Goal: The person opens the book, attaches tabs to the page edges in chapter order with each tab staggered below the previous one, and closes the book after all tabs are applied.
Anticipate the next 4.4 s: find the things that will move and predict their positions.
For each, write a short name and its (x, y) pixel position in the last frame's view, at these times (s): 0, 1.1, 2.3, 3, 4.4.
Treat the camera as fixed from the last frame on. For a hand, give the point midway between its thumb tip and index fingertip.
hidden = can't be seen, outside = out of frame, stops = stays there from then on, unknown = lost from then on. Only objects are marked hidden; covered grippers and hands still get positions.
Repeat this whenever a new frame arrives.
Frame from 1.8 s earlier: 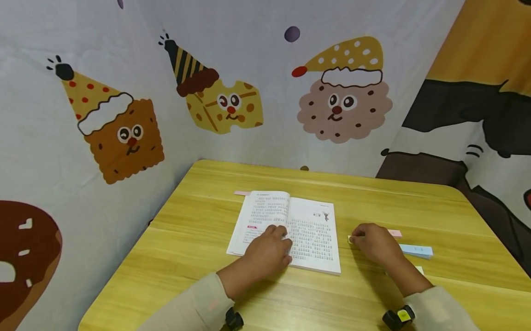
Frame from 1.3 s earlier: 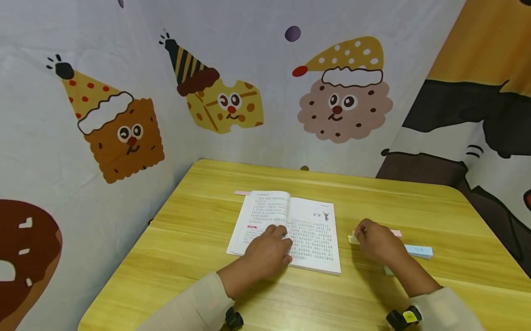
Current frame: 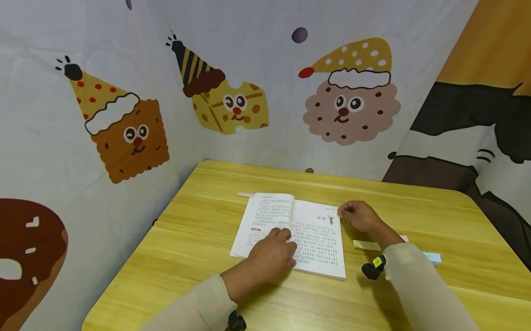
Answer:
yellow sticky tab: (342, 211) (343, 211) (254, 198) stops
left hand: (295, 258) (296, 259) (300, 264) (295, 226) (293, 250)

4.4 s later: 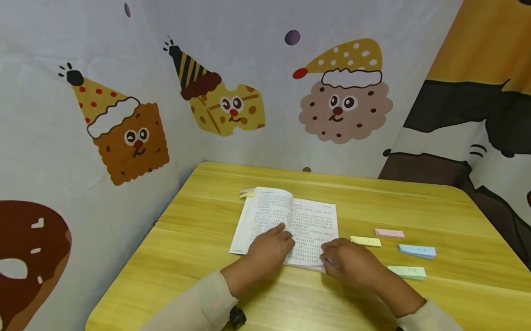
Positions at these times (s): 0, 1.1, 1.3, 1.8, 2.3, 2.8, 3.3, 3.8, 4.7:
left hand: (290, 246) (293, 247) (297, 251) (289, 233) (297, 243) (289, 240) (294, 237) (290, 245) (289, 243)
right hand: (325, 263) (330, 262) (326, 250) (326, 268) (324, 250) (327, 266) (320, 251) (328, 263) (330, 265)

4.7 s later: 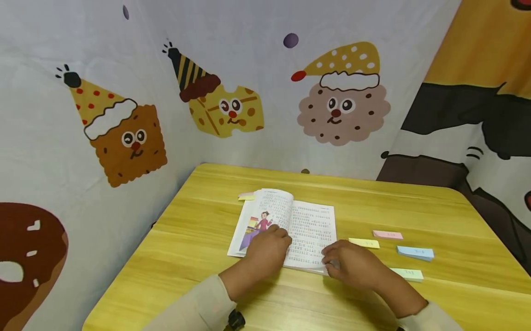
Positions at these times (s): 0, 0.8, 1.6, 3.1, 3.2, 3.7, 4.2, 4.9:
blue sticky tab: (416, 251) (416, 251) (416, 251) (416, 251) (416, 251) (416, 251) (403, 251) (403, 251)
left hand: (287, 245) (286, 224) (287, 230) (288, 249) (290, 251) stops
right hand: (328, 267) (334, 249) (320, 265) (322, 260) (323, 260) (374, 242) (409, 252) (411, 253)

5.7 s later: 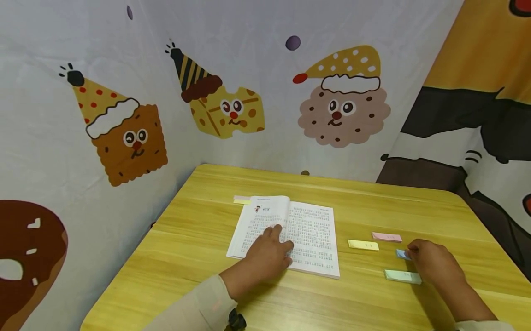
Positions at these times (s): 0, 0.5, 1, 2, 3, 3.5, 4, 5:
blue sticky tab: (403, 254) (401, 253) (400, 248) (337, 221) (335, 219) (334, 219) (332, 219) (248, 202)
right hand: (410, 254) (407, 255) (404, 247) (339, 218) (336, 218) stops

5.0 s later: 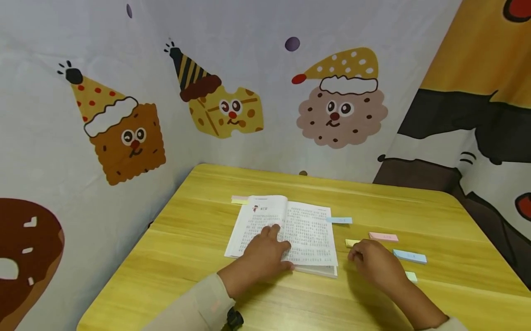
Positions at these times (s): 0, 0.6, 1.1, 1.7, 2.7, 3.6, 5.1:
left hand: (293, 259) (286, 224) (293, 255) (285, 228) (287, 246) (283, 225) (291, 253)

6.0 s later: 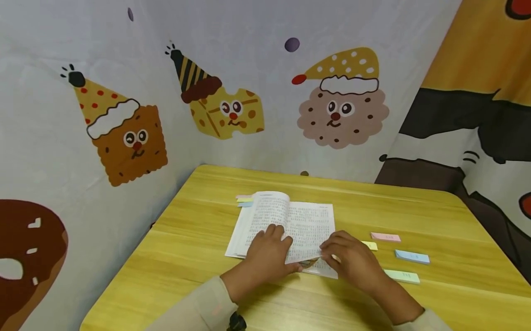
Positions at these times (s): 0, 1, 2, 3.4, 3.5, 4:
left hand: (295, 255) (284, 221) (285, 226) (297, 249) (300, 254) (291, 229)

